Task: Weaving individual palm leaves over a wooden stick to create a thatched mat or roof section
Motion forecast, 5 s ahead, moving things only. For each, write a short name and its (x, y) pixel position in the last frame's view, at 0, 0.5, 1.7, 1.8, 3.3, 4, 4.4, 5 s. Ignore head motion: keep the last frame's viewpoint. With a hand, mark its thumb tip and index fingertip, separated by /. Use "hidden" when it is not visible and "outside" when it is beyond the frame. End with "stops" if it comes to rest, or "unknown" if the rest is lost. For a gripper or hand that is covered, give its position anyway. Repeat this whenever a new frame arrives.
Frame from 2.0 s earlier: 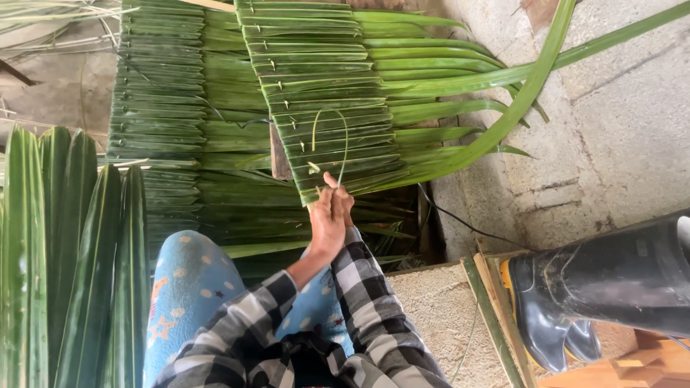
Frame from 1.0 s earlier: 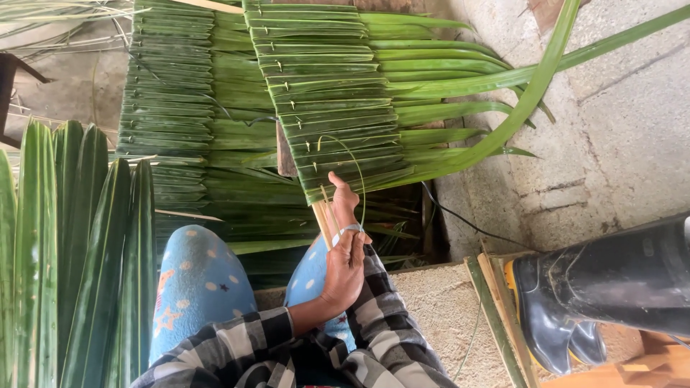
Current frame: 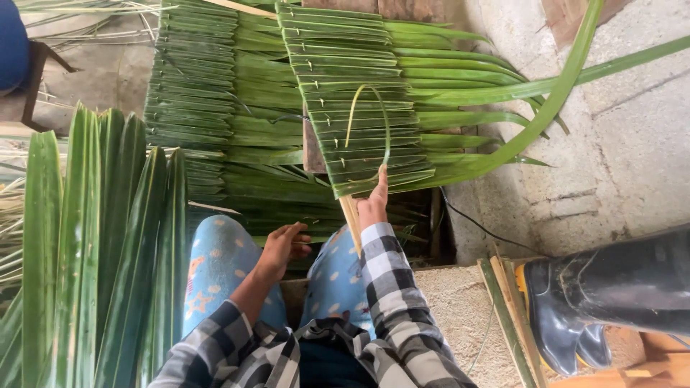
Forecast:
long dark green palm leaf: hidden hidden hidden hidden hidden (110, 261) (113, 275) (80, 297)
left hand: (298, 224)/(302, 227) (295, 221)/(301, 227) (255, 220)/(272, 223) (256, 220)/(273, 223) (254, 202)/(273, 205) (153, 272)/(131, 264) (152, 280)/(123, 282) (105, 285)/(79, 288)
right hand: (357, 198)/(384, 164) (372, 164)/(373, 177) (322, 165)/(320, 182) (323, 161)/(320, 178) (298, 227)/(298, 230) (282, 220)/(285, 219) stops

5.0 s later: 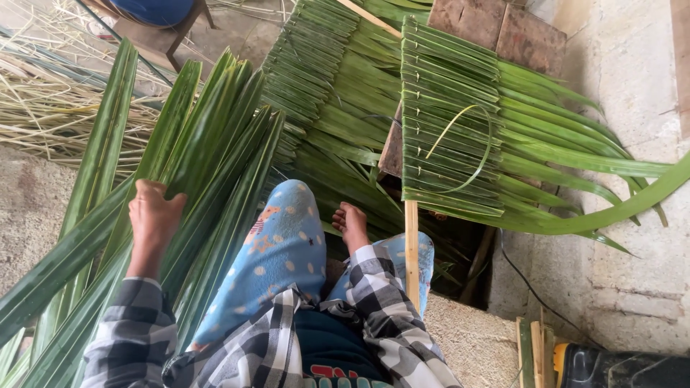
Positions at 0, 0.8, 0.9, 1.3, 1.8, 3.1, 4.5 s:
long dark green palm leaf: (162, 199) (164, 201) (160, 201) (104, 182) (174, 188) (175, 202) (211, 226)
long light green palm leaf: (92, 181) (92, 181) (92, 181) (92, 181) (92, 181) (95, 161) (220, 216)
left hand: (182, 198)/(163, 192) (192, 196)/(159, 181) (183, 193)/(151, 180) (128, 172)/(106, 166) (199, 174)/(166, 156) (96, 123)/(97, 125) (255, 224)/(220, 213)

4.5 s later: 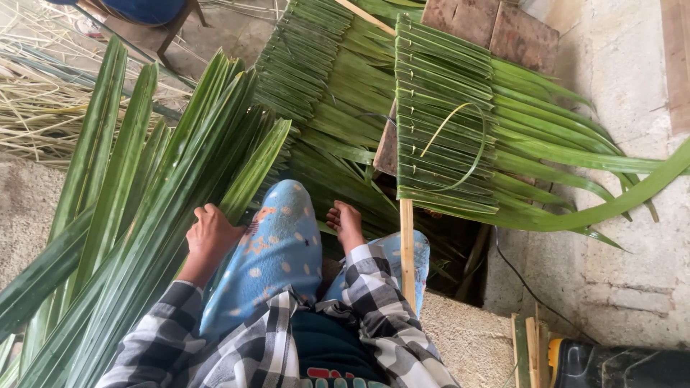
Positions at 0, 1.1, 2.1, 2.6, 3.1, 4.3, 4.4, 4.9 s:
long dark green palm leaf: (205, 232) (174, 127) (237, 234) (238, 242) (230, 251) (231, 253) (231, 252) (226, 249)
long light green palm leaf: (213, 221) (180, 116) (216, 230) (202, 219) (226, 230) (229, 240) (229, 239) (224, 238)
left hand: (250, 229)/(214, 218) (240, 118)/(211, 107) (289, 228)/(278, 197) (254, 205)/(243, 210) (279, 210)/(279, 185) (289, 210)/(290, 187) (288, 210)/(290, 187) (281, 208)/(283, 186)
right hand: (336, 202)/(337, 203) (336, 195)/(337, 196) (318, 204)/(315, 174) (312, 197)/(309, 183) (302, 205)/(300, 202) (296, 213)/(296, 201) (296, 213)/(296, 201) (298, 208)/(297, 198)

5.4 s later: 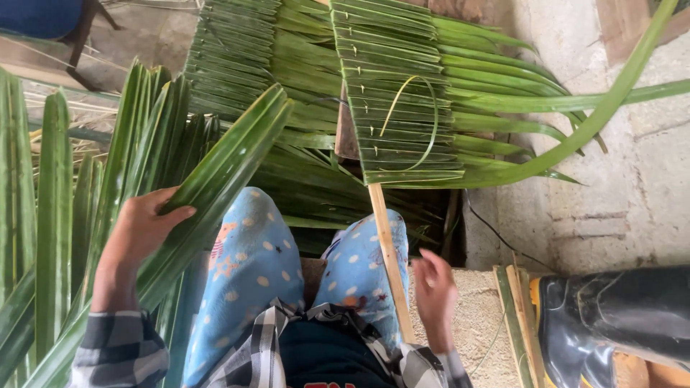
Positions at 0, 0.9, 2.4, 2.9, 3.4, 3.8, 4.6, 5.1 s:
stitched palm thatch panel on wooden stick: (410, 91) (415, 93) (425, 72) (433, 69) (432, 75) stops
long dark green palm leaf: (167, 253) (180, 251) (216, 239) (257, 200) stops
long light green palm leaf: (160, 242) (173, 240) (214, 229) (257, 191) stops
left hand: (188, 215)/(181, 188) (201, 219)/(196, 194) (262, 213)/(269, 205) (337, 191)/(328, 163) (330, 184)/(317, 162) (319, 185)/(308, 165) stops
right hand: (412, 267)/(420, 254) (404, 344)/(410, 348) (398, 288)/(410, 297) (407, 216)/(394, 207) (348, 170)/(344, 168) (340, 174)/(342, 177) stops

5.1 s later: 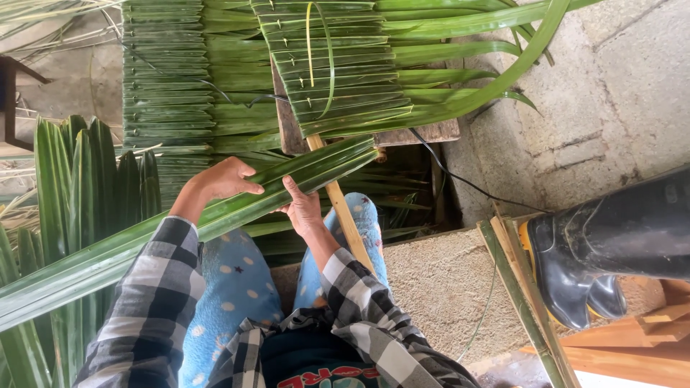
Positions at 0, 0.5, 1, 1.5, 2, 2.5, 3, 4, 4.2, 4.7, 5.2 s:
long dark green palm leaf: (205, 226) (206, 211) (229, 183) (227, 194) (227, 191) (223, 192) (217, 190) (358, 155) (362, 157) (369, 160) (378, 160)
long light green palm leaf: (203, 218) (204, 203) (227, 176) (225, 185) (225, 183) (220, 184) (214, 182) (358, 150) (362, 153) (372, 155) (381, 155)
left hand: (265, 194)/(251, 173) (275, 187)/(261, 158) (324, 185)/(311, 147) (319, 178)/(310, 148) (315, 177)/(312, 147) (315, 177)/(318, 151) (294, 168)/(293, 168) (324, 155)/(311, 163) (324, 152)/(316, 162) (324, 151)/(315, 153) (321, 153)/(310, 155)
right hand: (283, 175)/(289, 181) (292, 160)/(297, 162) (358, 137)/(368, 144) (355, 141)/(363, 151) (353, 140)/(359, 152) (339, 146)/(350, 159) (333, 146)/(347, 156) (334, 152)/(343, 161) (333, 151)/(344, 161) (390, 152)/(371, 178) (410, 148)/(425, 160)

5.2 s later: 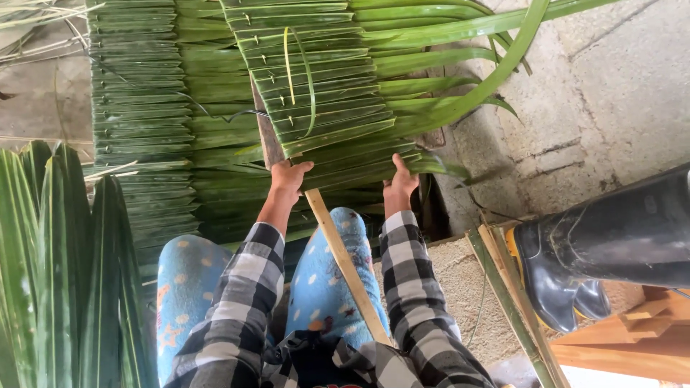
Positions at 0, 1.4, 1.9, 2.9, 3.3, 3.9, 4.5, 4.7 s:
long dark green palm leaf: (367, 167) (383, 179) (378, 163) (365, 153) (364, 152) (365, 155) (364, 162) (365, 169)
long light green palm leaf: (370, 162) (399, 175) (395, 156) (375, 146) (374, 144) (376, 148) (375, 156) (376, 166)
right hand: (398, 154)/(413, 165) (410, 170)/(448, 162) (410, 149)/(424, 145) (390, 149)/(392, 148) (389, 148)/(389, 152) (392, 144)/(391, 152) (389, 143)/(396, 159) (393, 156)/(397, 169)

